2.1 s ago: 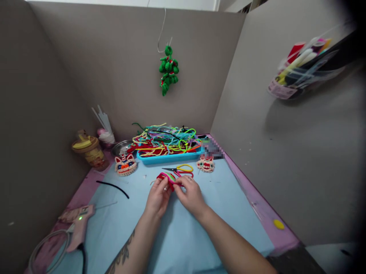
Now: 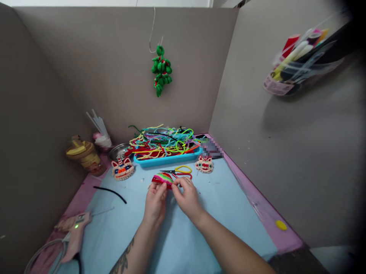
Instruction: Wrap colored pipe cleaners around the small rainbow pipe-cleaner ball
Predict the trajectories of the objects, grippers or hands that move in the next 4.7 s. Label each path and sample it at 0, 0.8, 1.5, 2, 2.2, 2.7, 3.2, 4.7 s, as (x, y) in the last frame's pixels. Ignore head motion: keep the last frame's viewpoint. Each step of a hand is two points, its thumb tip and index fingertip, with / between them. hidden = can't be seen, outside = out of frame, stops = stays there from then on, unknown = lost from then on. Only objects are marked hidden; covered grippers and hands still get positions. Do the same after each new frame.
rainbow pipe-cleaner ball: (165, 180) (173, 184) (172, 183) (164, 178) (163, 178) (157, 178) (166, 180) (167, 180)
left hand: (167, 183)/(164, 178) (169, 186)/(170, 184) (171, 187)/(167, 182) (166, 183)/(162, 179) (164, 182)/(160, 178) (154, 180)/(153, 178) (163, 182)/(162, 180) (163, 183)/(162, 181)
right hand: (174, 185)/(173, 188) (176, 184)/(175, 171) (174, 182)/(176, 173) (171, 188)/(170, 187) (173, 187)/(171, 187) (180, 180)/(177, 181) (171, 186)/(173, 187) (174, 185)/(175, 186)

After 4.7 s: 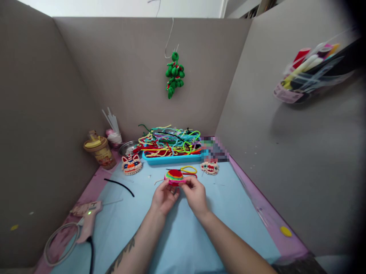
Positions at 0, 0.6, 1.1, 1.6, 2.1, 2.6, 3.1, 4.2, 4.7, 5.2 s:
rainbow pipe-cleaner ball: (174, 177) (175, 177) (173, 176) (172, 177) (169, 179) (171, 174) (178, 178) (177, 183) (178, 185) (174, 182)
left hand: (170, 180)/(169, 178) (170, 180)/(170, 177) (172, 177)/(169, 174) (173, 178)/(169, 176) (169, 177)/(166, 178) (176, 179)/(172, 173) (167, 174)/(177, 176) (185, 192)/(179, 172) (181, 190)/(175, 170) (179, 186)/(171, 174)
right hand: (181, 182)/(181, 183) (181, 182)/(182, 183) (182, 183)/(179, 180) (178, 184)/(177, 180) (180, 189)/(179, 191) (179, 179)/(177, 177) (184, 176)/(187, 175) (182, 185)/(183, 186) (183, 187)/(185, 187) (182, 181)/(183, 180)

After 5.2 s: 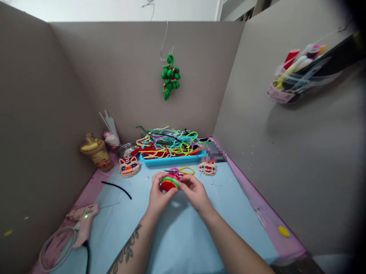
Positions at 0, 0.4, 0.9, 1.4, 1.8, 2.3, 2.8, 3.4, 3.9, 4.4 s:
rainbow pipe-cleaner ball: (170, 183) (172, 184) (174, 187) (176, 181) (175, 179) (174, 179) (174, 179) (175, 186) (178, 193) (179, 197)
left hand: (176, 188)/(168, 176) (177, 189)/(171, 177) (178, 190)/(172, 176) (172, 185)/(172, 182) (170, 183)/(172, 181) (175, 185)/(176, 186) (173, 185)/(171, 182) (169, 183)/(170, 185) (172, 184)/(173, 187) (172, 187)/(174, 191)
right hand: (179, 183)/(180, 181) (180, 184)/(180, 185) (179, 185)/(177, 186) (181, 185)/(177, 183) (179, 185)/(174, 183) (180, 185)/(175, 185) (180, 184)/(175, 184) (182, 183)/(179, 186) (177, 185)/(178, 184) (177, 187)/(183, 190)

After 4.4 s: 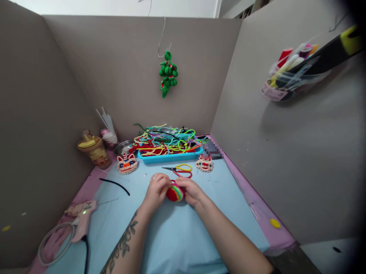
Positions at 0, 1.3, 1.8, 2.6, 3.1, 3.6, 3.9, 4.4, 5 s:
rainbow pipe-cleaner ball: (176, 193) (173, 190) (171, 189) (171, 176) (174, 184) stops
left hand: (169, 183)/(171, 187) (167, 185)/(165, 180) (171, 184)/(162, 180) (169, 182)/(169, 169) (167, 179)/(174, 178) (171, 185)/(176, 191) (173, 185)/(178, 190) (164, 176)/(180, 179) (167, 177)/(178, 175)
right hand: (174, 183)/(180, 186) (177, 185)/(179, 187) (173, 188)/(177, 191) (173, 184)/(179, 164) (168, 198)/(171, 173) (168, 201)/(169, 175) stops

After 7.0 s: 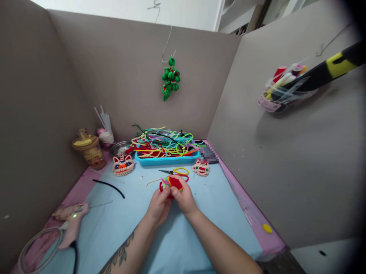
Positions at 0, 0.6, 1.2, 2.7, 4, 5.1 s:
left hand: (169, 185)/(174, 183) (165, 180)/(173, 179) (166, 182)/(170, 179) (171, 185)/(177, 181) (177, 195)/(168, 172) (172, 185)/(163, 171)
right hand: (171, 187)/(169, 178) (171, 202)/(168, 176) (171, 194)/(170, 173) (166, 196)/(172, 173) (177, 181)/(178, 171) (179, 180)/(174, 172)

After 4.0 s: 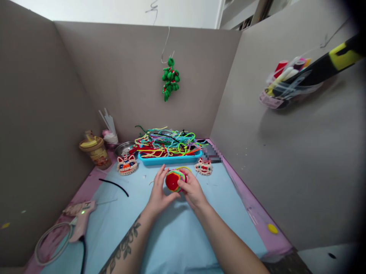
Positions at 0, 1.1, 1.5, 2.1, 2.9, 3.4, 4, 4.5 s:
rainbow pipe-cleaner ball: (174, 180) (167, 182) (167, 183) (163, 182) (166, 186) (170, 191) (171, 196) (151, 194)
left hand: (178, 194)/(169, 171) (173, 185)/(164, 170) (161, 176)/(167, 174) (170, 186)/(155, 166) (155, 174)/(163, 171) (151, 191)/(164, 178) (142, 202)/(165, 186) (121, 210)/(149, 183)
right hand: (177, 180)/(179, 170) (180, 179)/(175, 172) (166, 194)/(168, 175) (166, 196)/(166, 176) (167, 200)/(177, 170) (179, 197)/(174, 177) (191, 197)/(171, 184) (172, 188)/(152, 181)

